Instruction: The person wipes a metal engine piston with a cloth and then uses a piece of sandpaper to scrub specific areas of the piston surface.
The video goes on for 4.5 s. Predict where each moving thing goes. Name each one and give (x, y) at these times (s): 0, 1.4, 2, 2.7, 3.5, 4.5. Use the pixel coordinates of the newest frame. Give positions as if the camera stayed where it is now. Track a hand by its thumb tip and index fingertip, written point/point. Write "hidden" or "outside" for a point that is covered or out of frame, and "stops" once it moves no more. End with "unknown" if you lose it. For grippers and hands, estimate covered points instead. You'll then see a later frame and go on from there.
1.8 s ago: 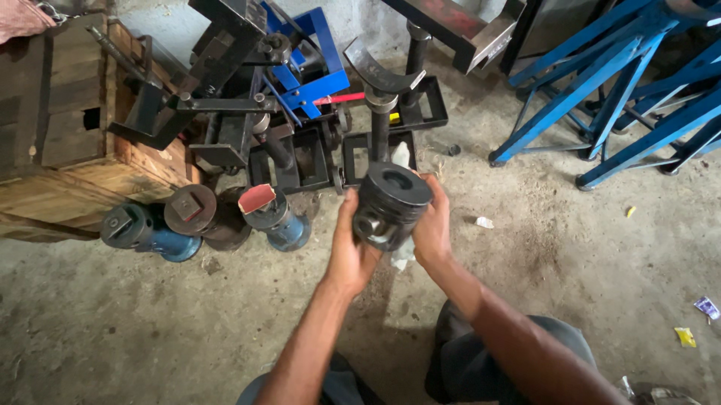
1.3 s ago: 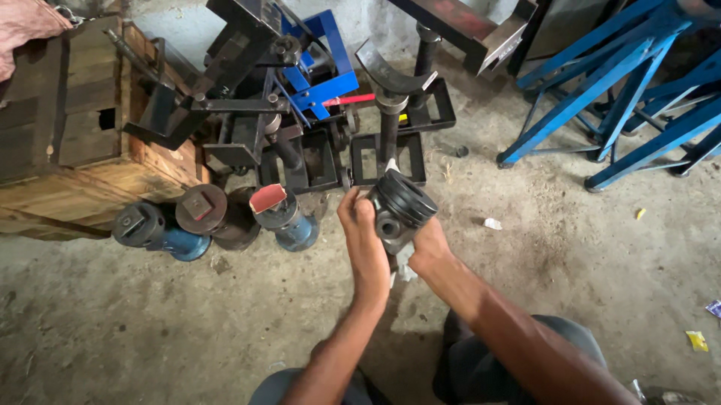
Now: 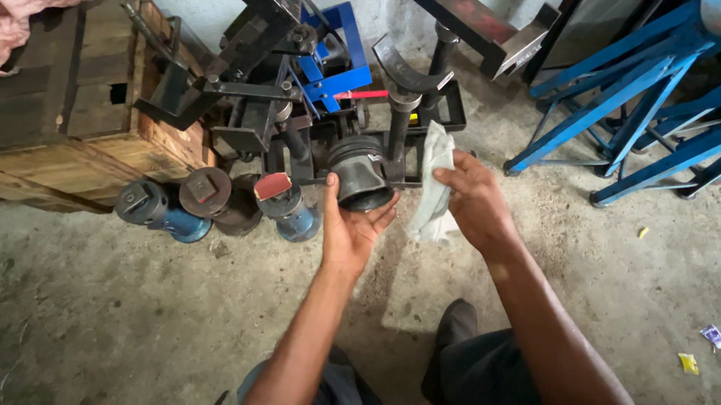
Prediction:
metal engine piston: (360, 173) (375, 175) (374, 178) (393, 182) (369, 182) (381, 190)
light grey cloth: (434, 186) (412, 231) (410, 180) (402, 224) (417, 191) (392, 229)
left hand: (328, 177)/(368, 176) (335, 177)/(387, 178) (349, 182)/(382, 182) (344, 176)/(371, 171) (322, 180)/(360, 178) (358, 184)/(378, 186)
right hand: (443, 167)/(434, 156) (418, 199)/(405, 184) (396, 191)/(405, 168) (408, 188)/(401, 177) (432, 167)/(436, 159) (388, 201)/(378, 192)

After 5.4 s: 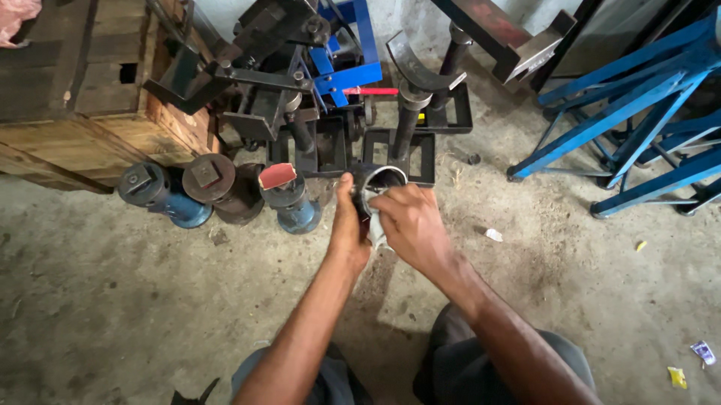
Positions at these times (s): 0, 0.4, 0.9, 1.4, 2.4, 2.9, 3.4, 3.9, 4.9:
metal engine piston: (380, 189) (379, 187) (391, 195) (385, 195) (368, 176) (382, 184) (371, 181) (358, 175) (370, 185)
light grey cloth: (377, 228) (412, 224) (397, 214) (393, 201) (456, 158) (395, 201) (391, 193) (437, 181) (386, 191)
left hand: (342, 177)/(376, 180) (345, 174)/(378, 182) (362, 177)/(387, 192) (350, 178)/(377, 190) (325, 168)/(366, 167) (352, 173)/(381, 176) (333, 168)/(363, 170) (317, 165)/(353, 164) (339, 168)/(358, 174)
right hand: (384, 213)/(374, 206) (425, 192)/(412, 196) (390, 205)/(396, 197) (387, 202)/(389, 195) (475, 150)/(458, 139) (394, 204)/(390, 181) (417, 184)/(387, 185) (461, 169)/(445, 156) (382, 197)/(389, 182)

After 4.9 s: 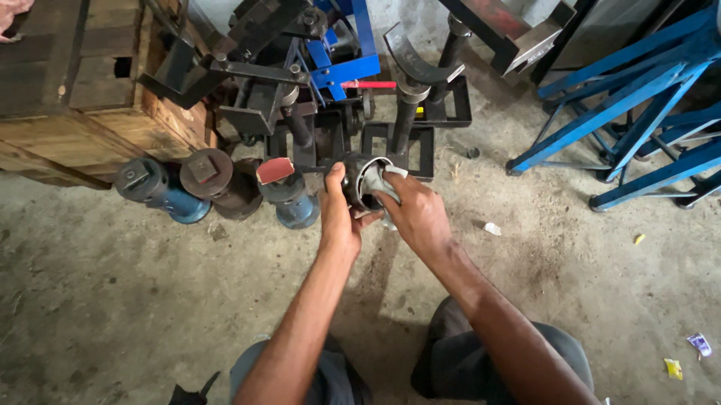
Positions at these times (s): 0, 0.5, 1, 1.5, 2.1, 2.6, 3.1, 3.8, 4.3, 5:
metal engine piston: (367, 181) (349, 166) (354, 163) (357, 166) (361, 165) (365, 173) (362, 170) (362, 171) (363, 170) (365, 177)
light grey cloth: (384, 187) (405, 180) (401, 199) (394, 197) (383, 191) (378, 226) (371, 213) (371, 207) (366, 220) (363, 233)
left hand: (337, 164)/(356, 170) (304, 159)/(341, 153) (308, 156)/(346, 152) (316, 157)/(355, 153) (321, 158)/(357, 159) (348, 161)/(347, 164) (342, 161)/(347, 162) (334, 155)/(347, 161) (348, 161)/(343, 165) (359, 163)/(346, 165)
right hand: (379, 193)/(387, 178) (421, 182)/(409, 151) (410, 183)/(392, 164) (405, 184)/(395, 170) (390, 183)/(391, 170) (389, 214)/(373, 199) (379, 216)/(370, 195) (380, 207)/(367, 188) (372, 228)/(367, 198) (375, 217)/(376, 217)

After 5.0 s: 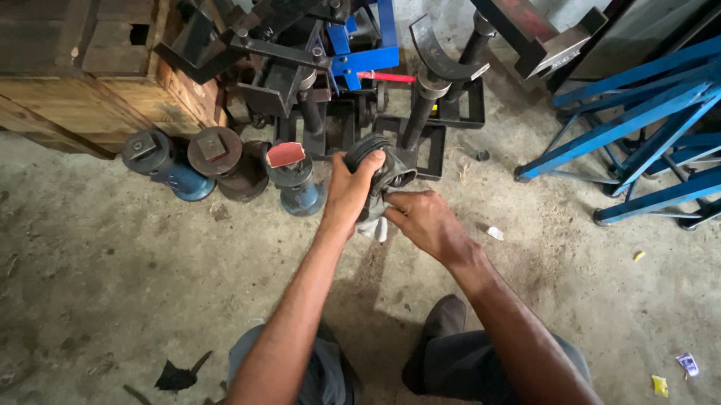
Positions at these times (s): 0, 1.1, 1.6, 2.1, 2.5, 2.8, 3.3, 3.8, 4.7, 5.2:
metal engine piston: (381, 169) (364, 140) (378, 154) (375, 152) (369, 148) (373, 152) (384, 155) (354, 149) (395, 176) (386, 170)
light grey cloth: (374, 225) (386, 198) (389, 194) (378, 220) (381, 204) (378, 212) (387, 230) (406, 190) (403, 216) (408, 199)
left hand: (377, 153)/(361, 154) (329, 142)/(348, 134) (357, 154)/(353, 145) (361, 155)/(350, 145) (357, 150)/(339, 140) (363, 153)/(344, 146) (393, 160)/(357, 138) (308, 140)/(348, 134) (374, 163)/(376, 165) (350, 150)/(377, 155)
right hand: (387, 210)/(389, 211) (397, 188)/(393, 167) (394, 206)/(376, 183) (396, 207)/(376, 202) (403, 203)/(381, 199) (379, 211)/(373, 198) (400, 210)/(393, 215) (440, 186)/(429, 177) (405, 194)/(404, 194) (417, 192)/(413, 167)

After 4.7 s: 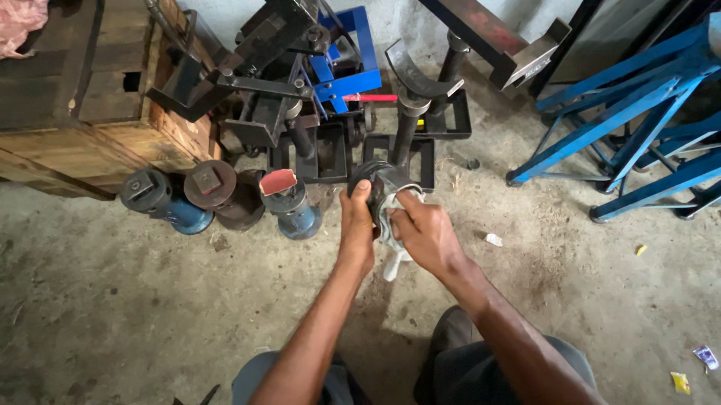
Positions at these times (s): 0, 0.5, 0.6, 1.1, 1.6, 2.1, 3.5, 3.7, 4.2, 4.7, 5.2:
metal engine piston: (384, 194) (375, 188) (372, 186) (369, 183) (378, 191) (374, 191) (367, 181) (369, 186) (374, 189) (365, 185) (379, 197)
light grey cloth: (393, 231) (398, 214) (408, 200) (433, 180) (396, 202) (397, 199) (392, 194) (389, 204) (394, 207) (391, 206) (404, 218)
left hand: (362, 183)/(366, 184) (339, 173)/(365, 175) (332, 171)/(366, 171) (328, 170)/(368, 172) (360, 177)/(374, 183) (363, 182)/(366, 189) (353, 177)/(351, 177) (361, 180)/(351, 180) (356, 182)/(360, 181) (335, 174)/(340, 175) (369, 185)/(359, 188)
right hand: (394, 210)/(393, 209) (406, 207)/(399, 184) (416, 201)/(409, 178) (458, 168)/(443, 156) (390, 208)/(392, 192) (394, 202)/(403, 191) (389, 220)/(387, 190) (395, 216)/(391, 192) (395, 205)/(395, 195) (406, 199)/(410, 185) (405, 229)/(400, 222)

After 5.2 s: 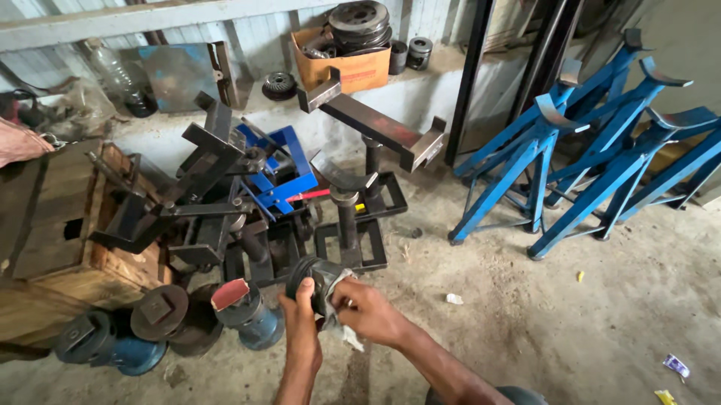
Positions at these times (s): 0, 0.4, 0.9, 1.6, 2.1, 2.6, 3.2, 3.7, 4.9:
metal engine piston: (318, 288) (316, 282) (311, 288) (312, 281) (296, 281) (292, 274) (286, 267) (290, 267) (316, 270)
light grey cloth: (340, 304) (330, 292) (326, 292) (330, 302) (311, 307) (370, 275) (361, 276) (337, 300) (348, 305)
left hand: (304, 280)/(299, 284) (293, 277)/(318, 276) (292, 276)/(301, 274) (280, 275)/(290, 274) (271, 277)/(279, 276) (251, 275)/(289, 265) (236, 280)/(276, 255) (269, 281)/(258, 254) (342, 295)/(269, 250)
right hand: (344, 314)/(338, 308) (354, 291)/(351, 290) (336, 312)/(332, 312) (337, 280)/(329, 280) (311, 312)/(306, 303) (400, 232)/(380, 226) (385, 238)/(375, 237) (342, 279)/(330, 274) (356, 260)/(342, 258)

